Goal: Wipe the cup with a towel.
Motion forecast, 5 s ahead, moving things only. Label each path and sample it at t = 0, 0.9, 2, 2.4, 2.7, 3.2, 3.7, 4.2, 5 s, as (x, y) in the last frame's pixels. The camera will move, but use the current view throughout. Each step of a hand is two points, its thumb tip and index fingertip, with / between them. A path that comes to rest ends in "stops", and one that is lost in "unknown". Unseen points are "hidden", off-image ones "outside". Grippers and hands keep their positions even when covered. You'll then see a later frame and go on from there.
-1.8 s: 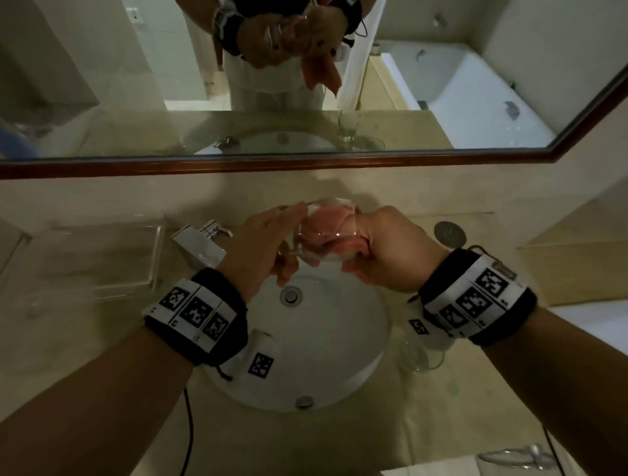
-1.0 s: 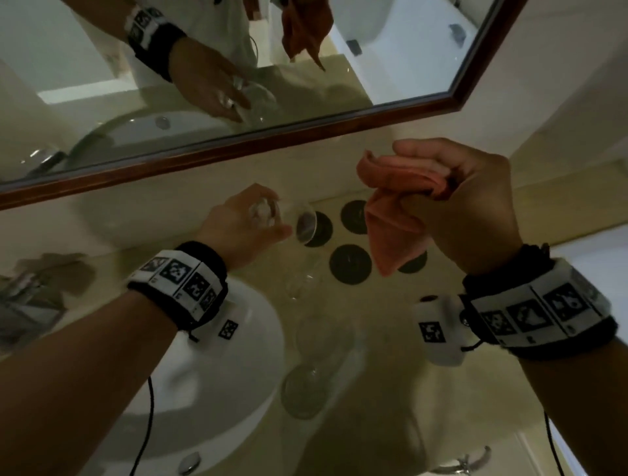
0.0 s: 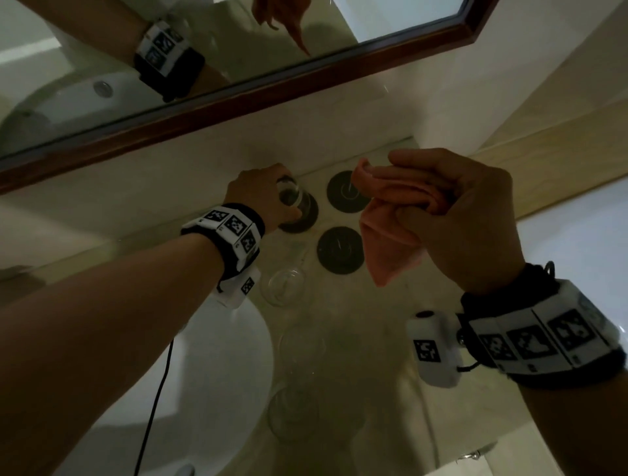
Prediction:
orange-pink towel: (391, 218) (342, 284) (324, 413) (307, 423) (240, 452) outside outside hidden hidden
clear glass tumbler: (294, 411) (294, 411) (299, 407) (284, 412) (220, 413) outside outside hidden hidden
left hand: (301, 214)/(287, 185) (267, 275)/(251, 238) (296, 452)/(292, 386) (286, 454)/(279, 381) (241, 470)/(226, 371) outside outside unknown
right hand: (387, 207)/(396, 153) (336, 272)/(324, 229) (318, 408)/(307, 388) (301, 419)/(290, 397) (224, 468)/(238, 380) (22, 446)/outside outside unknown

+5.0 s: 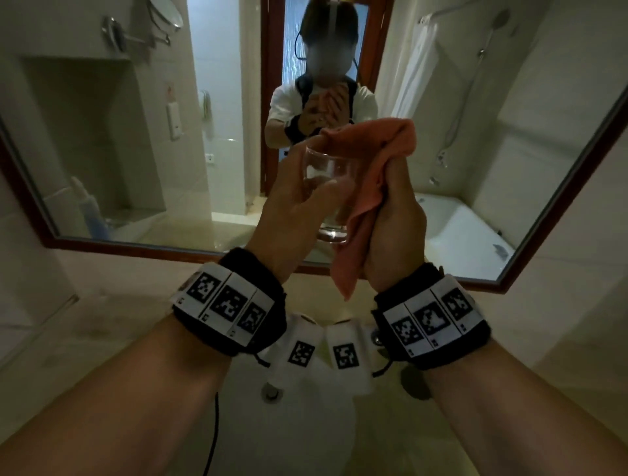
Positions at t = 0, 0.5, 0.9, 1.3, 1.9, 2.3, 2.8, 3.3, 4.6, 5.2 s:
orange-pink towel: (367, 186) (413, 114) (406, 150) (394, 131) (382, 125) (374, 78) (374, 20) (353, 47) (341, 133) (331, 148)
clear glass tumbler: (330, 194) (370, 116) (366, 143) (354, 136) (342, 131) (332, 78) (328, 19) (306, 42) (303, 144) (294, 157)
left hand: (348, 176)/(338, 148) (389, 73)/(358, 86) (355, 100)/(393, 96) (404, 103)/(374, 104) (366, 110)/(351, 80) (339, 52)/(338, 58) outside outside/(321, 21) (301, 98)/(308, 124) (331, 141)/(314, 129)
right hand: (389, 155)/(357, 148) (462, 47)/(378, 61) (448, 69)/(380, 87) (418, 65)/(372, 76) (413, 65)/(354, 69) (411, 6)/(356, 18) outside outside (339, 70)/(317, 98) (353, 89)/(318, 94)

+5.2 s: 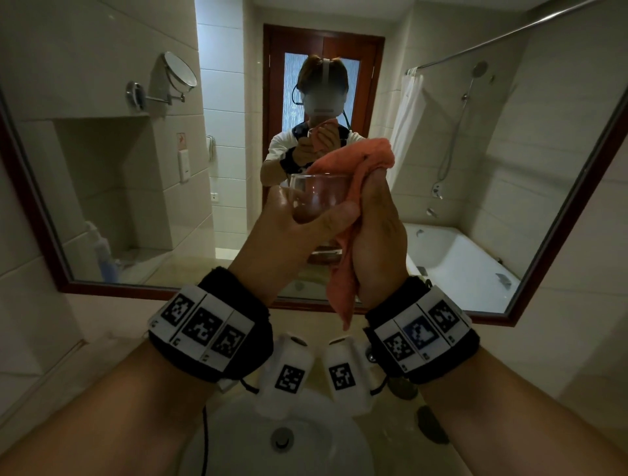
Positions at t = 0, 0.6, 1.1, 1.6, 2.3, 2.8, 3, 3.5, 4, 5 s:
orange-pink towel: (351, 206) (355, 218) (358, 229) (354, 293) (337, 283) (361, 285) (352, 282) (359, 283) (349, 292) (369, 295)
clear glass tumbler: (320, 216) (339, 215) (320, 237) (316, 261) (318, 261) (335, 260) (331, 261) (335, 258) (323, 271) (340, 266)
left hand: (356, 206)/(337, 191) (330, 186)/(347, 201) (338, 222)/(345, 229) (338, 255)/(321, 241) (307, 224)/(309, 252) (339, 292)/(324, 236) (325, 228)/(326, 238) (342, 284)/(337, 227) (321, 260)/(321, 248) (340, 297)/(342, 240)

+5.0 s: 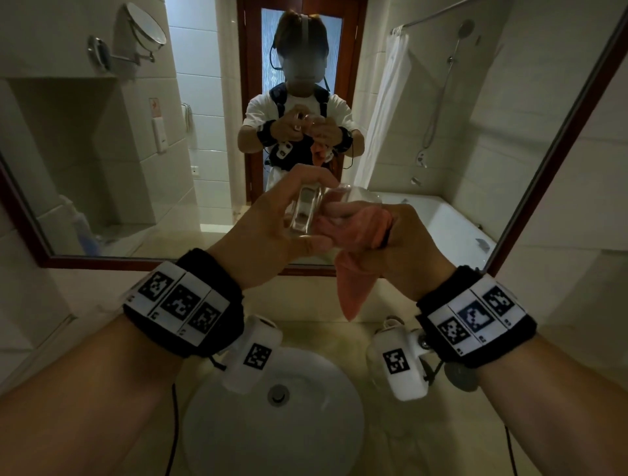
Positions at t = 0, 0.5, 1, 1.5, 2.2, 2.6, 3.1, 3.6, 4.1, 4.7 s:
orange-pink towel: (359, 245) (351, 244) (418, 294) (496, 366) (494, 374) (488, 374) (486, 377) (470, 380) (447, 399) (433, 354)
clear glass tumbler: (332, 213) (335, 231) (374, 265) (450, 332) (435, 356) (429, 361) (432, 360) (431, 355) stops
clear glass mug with handle: hidden hidden hidden hidden (404, 410) (404, 410) (404, 410) (404, 410) (404, 410) (414, 375)
left hand: (332, 247)/(333, 191) (334, 203)/(342, 206) (385, 298)/(371, 244) (465, 361)/(446, 320) (436, 365)/(431, 341) (431, 366)/(424, 347) (437, 367)/(426, 344) (407, 364)/(393, 356) (390, 402)/(388, 397) (386, 366)/(398, 365)
right hand: (347, 257)/(332, 209) (363, 248)/(353, 256) (421, 297)/(396, 277) (494, 366)/(485, 338) (500, 373)/(492, 351) (494, 373)/(488, 352) (489, 375)/(484, 355) (466, 378)/(466, 360) (448, 392)/(441, 374) (437, 364)/(432, 355)

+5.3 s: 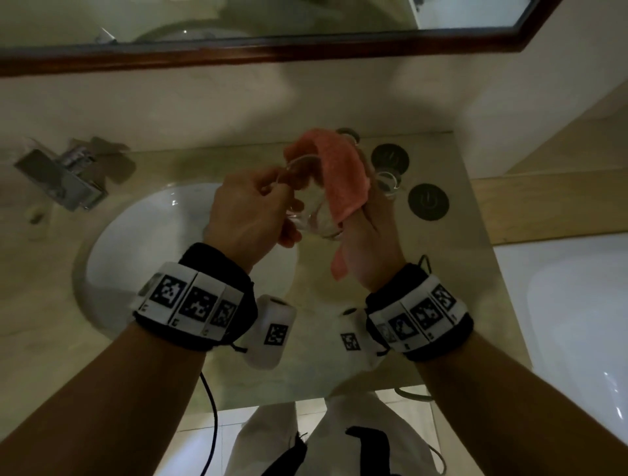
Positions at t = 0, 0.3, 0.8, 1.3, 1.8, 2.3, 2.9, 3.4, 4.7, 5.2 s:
orange-pink towel: (338, 182) (345, 186) (351, 201) (364, 180) (379, 168) (372, 152) (385, 142) (405, 146) (402, 137) (387, 140)
clear glass mug with handle: (314, 196) (322, 222) (335, 233) (337, 178) (352, 171) (344, 143) (357, 127) (371, 131) (373, 115) (357, 104)
left hand: (284, 190)/(306, 188) (292, 199)/(315, 197) (322, 193)/(327, 177) (349, 181)/(334, 181) (346, 161)/(339, 143) (373, 129)/(328, 87) (390, 153)/(344, 92) (367, 135)/(328, 60) (386, 128)/(347, 74) (410, 132)/(335, 78)
right hand: (308, 168)/(302, 165) (312, 163)/(286, 179) (335, 181)/(317, 201) (371, 133)/(334, 164) (391, 108)/(344, 125) (412, 72)/(341, 92) (429, 65)/(363, 85) (438, 57)/(359, 79) (441, 61)/(364, 70) (422, 72)/(349, 78)

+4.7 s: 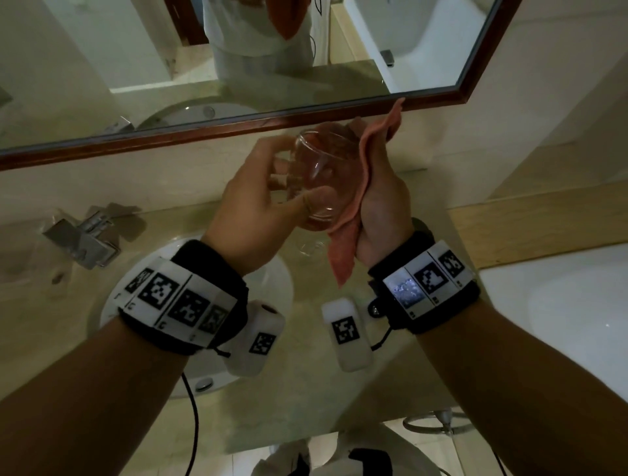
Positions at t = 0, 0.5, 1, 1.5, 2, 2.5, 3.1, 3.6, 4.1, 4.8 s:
orange-pink towel: (355, 188) (341, 193) (348, 191) (317, 180) (309, 204) (324, 205) (331, 202) (324, 196) (328, 196) (329, 205)
clear glass mug with handle: (325, 177) (309, 172) (311, 177) (277, 201) (270, 195) (279, 189) (286, 178) (283, 180) (284, 182) (289, 189)
left hand: (332, 187)/(304, 148) (346, 190)/(293, 153) (297, 164)/(314, 167) (279, 147)/(287, 183) (309, 226)/(286, 152) (295, 210)/(279, 172) (299, 189)/(287, 161) (281, 166)/(278, 164) (273, 166)/(277, 165) (281, 168)/(284, 180)
right hand: (373, 132)/(320, 142) (359, 142)/(305, 151) (352, 128)/(307, 138) (312, 140)/(292, 179) (297, 171)/(283, 183) (312, 168)/(298, 181) (316, 168)/(300, 173) (316, 191)/(302, 186) (317, 196)/(305, 185) (310, 201)/(302, 191)

